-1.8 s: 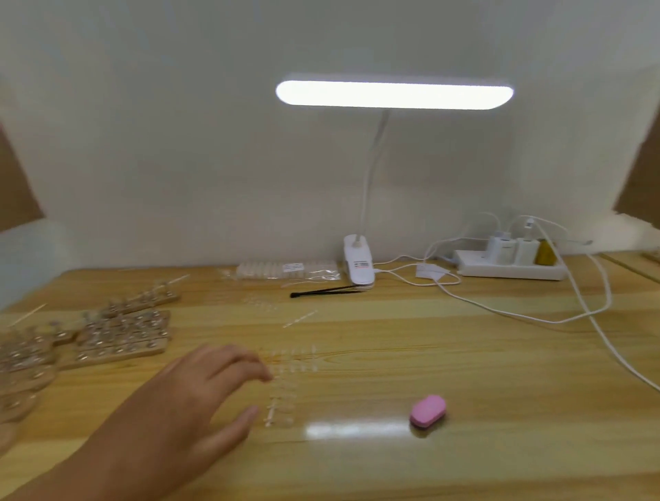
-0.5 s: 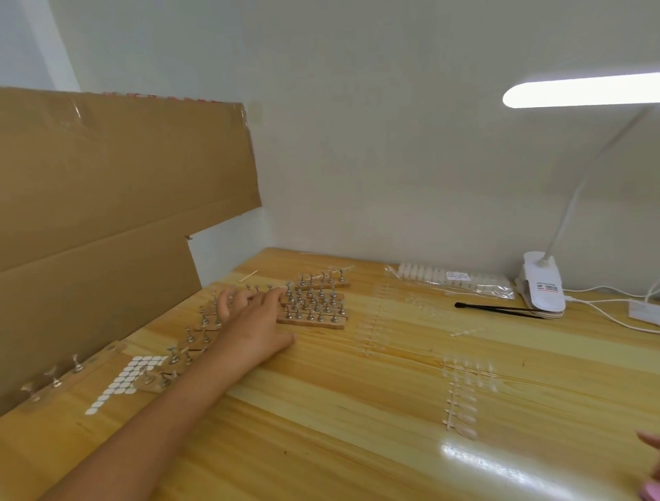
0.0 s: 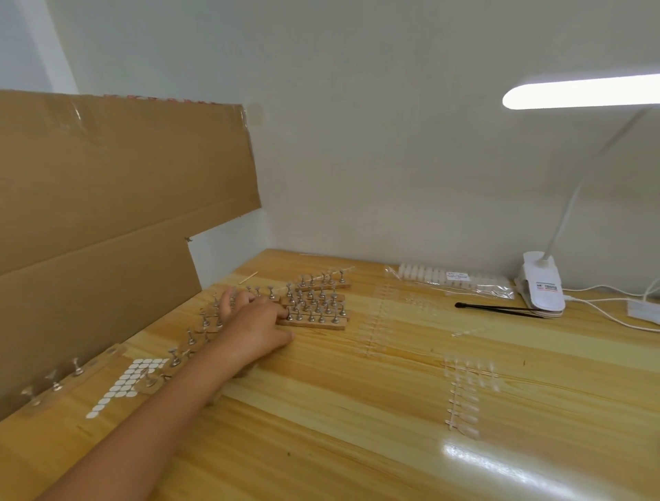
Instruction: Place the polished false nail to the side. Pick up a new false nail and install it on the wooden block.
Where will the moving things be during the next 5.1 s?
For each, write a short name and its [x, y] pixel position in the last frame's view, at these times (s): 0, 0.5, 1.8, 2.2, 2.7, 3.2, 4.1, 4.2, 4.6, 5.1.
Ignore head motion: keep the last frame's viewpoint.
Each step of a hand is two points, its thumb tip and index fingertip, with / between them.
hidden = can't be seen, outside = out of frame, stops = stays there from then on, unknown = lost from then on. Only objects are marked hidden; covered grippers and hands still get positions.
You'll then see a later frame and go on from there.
clear plastic false nail strip: [456, 409] [456, 409] outside outside outside outside outside outside outside outside
smallest clear false nail: hidden hidden hidden [628, 500] outside outside outside outside outside [637, 496]

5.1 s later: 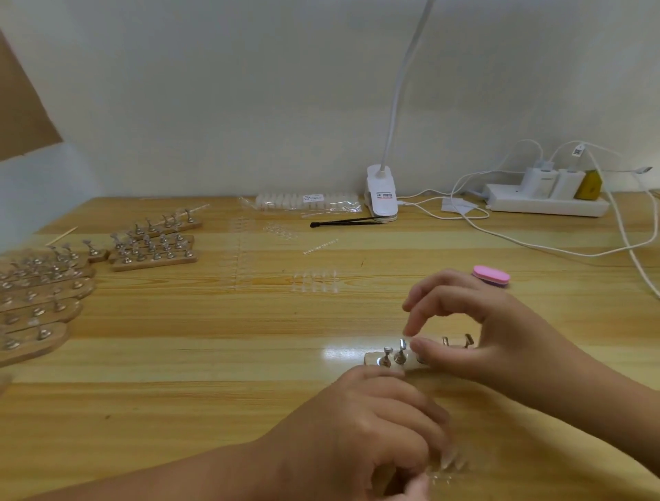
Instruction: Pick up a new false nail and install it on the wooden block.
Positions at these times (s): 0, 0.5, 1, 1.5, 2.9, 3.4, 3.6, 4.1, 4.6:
wooden block with five metal nail stands: [415, 358] [415, 358] [415, 358] [410, 360] [427, 365] stops
clear plastic false nail strip: [448, 474] [454, 487] [454, 486] [453, 473] [453, 398] [454, 428] [454, 440] [455, 471] [461, 496]
smallest clear false nail: [408, 339] [387, 353] stops
clear false nail: [441, 440] [450, 466] [449, 465] hidden [432, 391] [424, 370] [415, 369] [409, 357] [406, 344]
clear false nail: [455, 442] [462, 468] [462, 466] hidden hidden hidden hidden [457, 441] [468, 469]
clear false nail: [469, 445] [476, 469] [475, 469] hidden hidden hidden hidden [477, 448] [484, 478]
largest clear false nail: [483, 447] [490, 471] [490, 471] hidden [479, 384] [487, 412] [490, 424] [499, 454] [504, 486]
left hand: [424, 447]/[394, 469] [423, 454]/[392, 475] [412, 458]/[389, 480] [417, 456]/[398, 475] [405, 401]/[408, 446] unknown
right hand: [408, 355]/[407, 343] [387, 360]/[390, 350] [390, 368]/[378, 342] [386, 370]/[378, 361] [421, 395]/[426, 395] [429, 378]/[422, 369] [419, 372]/[415, 368] [418, 370]/[408, 352] [410, 354]/[405, 339]

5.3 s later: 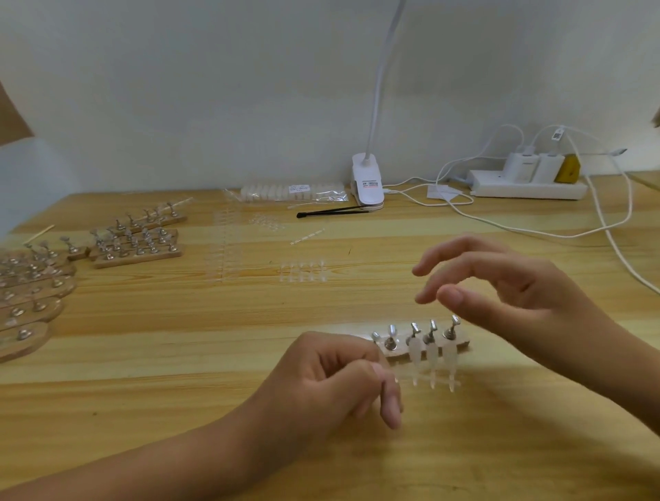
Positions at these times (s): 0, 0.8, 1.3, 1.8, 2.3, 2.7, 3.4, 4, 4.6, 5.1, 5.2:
clear plastic false nail strip: [425, 379] [425, 396] [452, 482] [452, 491] [457, 496] [456, 500] [454, 498] [453, 495] [451, 493] stops
clear false nail: [416, 351] [432, 358] [420, 359] [414, 359] [416, 329] [416, 329] [414, 329] [415, 327] [415, 329] [414, 328] [413, 337]
clear false nail: [433, 354] [459, 418] [478, 464] [480, 473] hidden hidden hidden hidden hidden hidden hidden
largest clear false nail: [451, 354] [479, 418] [499, 464] [498, 474] hidden hidden hidden hidden hidden hidden hidden
left hand: [378, 368]/[366, 413] [384, 391]/[377, 426] [413, 439]/[390, 474] [418, 414]/[376, 462] [430, 430]/[385, 466] [421, 441]/[388, 471] [411, 457]/[386, 482] [406, 456]/[390, 481] [408, 458]/[392, 484] [409, 448]/[390, 476] [411, 438]/[392, 474]
right hand: [440, 296]/[418, 300] [420, 377]/[426, 373] [418, 357]/[418, 356] [412, 378]/[410, 350] [415, 343]/[419, 322] [415, 340]/[419, 323] [421, 331]/[419, 313] [424, 333]/[406, 324] [416, 346]/[399, 316] [415, 337]/[407, 321] [414, 339]/[403, 326]

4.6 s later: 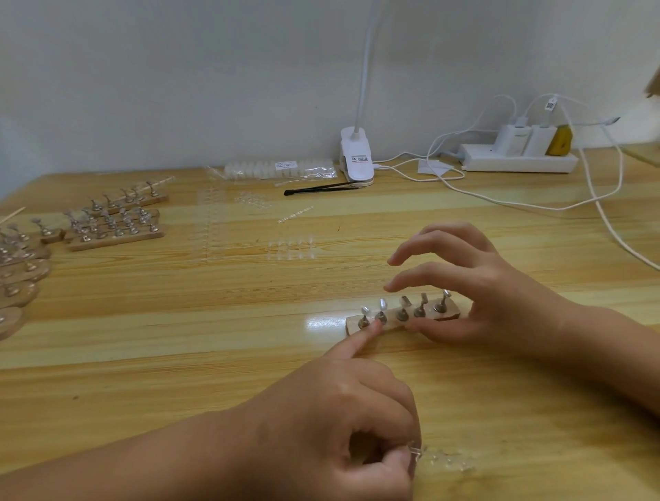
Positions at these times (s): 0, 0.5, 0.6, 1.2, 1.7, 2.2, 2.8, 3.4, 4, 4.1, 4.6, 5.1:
clear plastic false nail strip: [441, 459] [440, 458] [441, 456] [427, 404] [356, 295] [368, 302] [407, 373] [398, 350] [398, 353] [400, 355] [430, 401] [431, 406]
clear false nail: [405, 302] [405, 301] [403, 310] [395, 374] [385, 441] [393, 395] [401, 341] [398, 322] [402, 311] [403, 310] [406, 302] [405, 303]
clear false nail: hidden hidden hidden [446, 379] [366, 271] [379, 276] [426, 345] [413, 324] [415, 325] [416, 328] [446, 381] [448, 386]
largest clear false nail: hidden hidden hidden [470, 384] [388, 267] [401, 275] [457, 353] [442, 328] [443, 330] [445, 333] [470, 392] [471, 397]
left hand: [399, 427]/[383, 453] [400, 417]/[381, 445] [402, 407]/[383, 443] [378, 367]/[368, 411] [301, 299]/[297, 354] [313, 305]/[303, 359] [337, 345]/[304, 389] [330, 333]/[302, 380] [331, 335]/[303, 382] [335, 340]/[311, 385] [380, 368]/[362, 411] [383, 370]/[364, 413]
right hand: [407, 318]/[389, 290] [405, 309]/[397, 294] [405, 311]/[393, 299] [380, 339]/[369, 320] [408, 405]/[395, 377] [391, 420]/[391, 411] [406, 345]/[399, 346] [405, 331]/[397, 319] [398, 326]/[386, 297] [394, 326]/[388, 293] [413, 308]/[401, 290] [408, 312]/[400, 298]

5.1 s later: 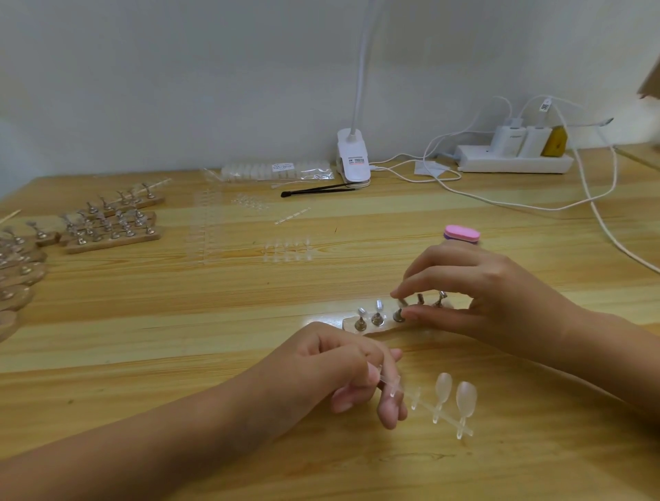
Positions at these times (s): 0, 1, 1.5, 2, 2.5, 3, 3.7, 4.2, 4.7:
clear plastic false nail strip: [427, 407] [405, 332] [404, 339] [426, 449] [423, 430] [403, 388] [406, 396] [407, 393] [408, 386]
clear false nail: [443, 387] [417, 308] [416, 314] [408, 341] [389, 349] [388, 332] [418, 298] stops
largest clear false nail: [466, 398] hidden hidden [497, 439] [484, 419] [462, 371] [464, 388] [463, 387] [462, 380]
left hand: [379, 372]/[359, 415] [361, 327]/[357, 375] [368, 332]/[361, 375] [377, 389]/[361, 436] [367, 377]/[357, 419] [343, 357]/[320, 397] [355, 358]/[330, 400] stops
right hand: [405, 313]/[396, 299] [408, 315]/[408, 305] [410, 339]/[411, 328] [417, 345]/[416, 341] [398, 354]/[388, 345] [397, 334]/[378, 313] [429, 302]/[417, 288] [425, 306]/[410, 288] [420, 306]/[408, 292]

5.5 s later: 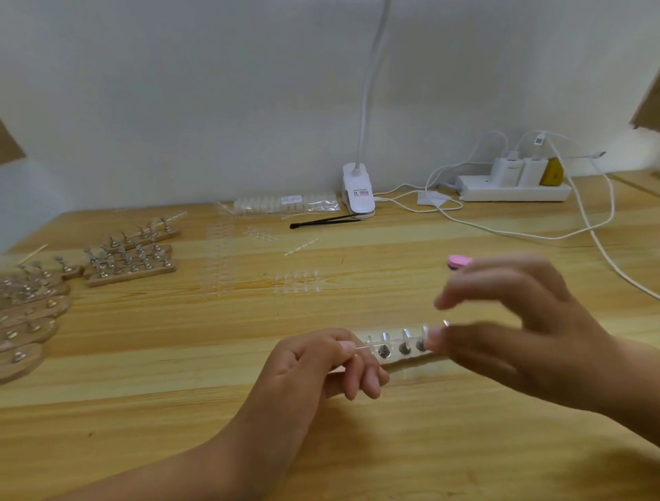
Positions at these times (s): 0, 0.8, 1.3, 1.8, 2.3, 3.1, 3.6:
clear plastic false nail strip: [397, 342] hidden hidden hidden [265, 236] stops
largest clear false nail: [437, 337] hidden hidden hidden hidden [424, 386] [452, 319]

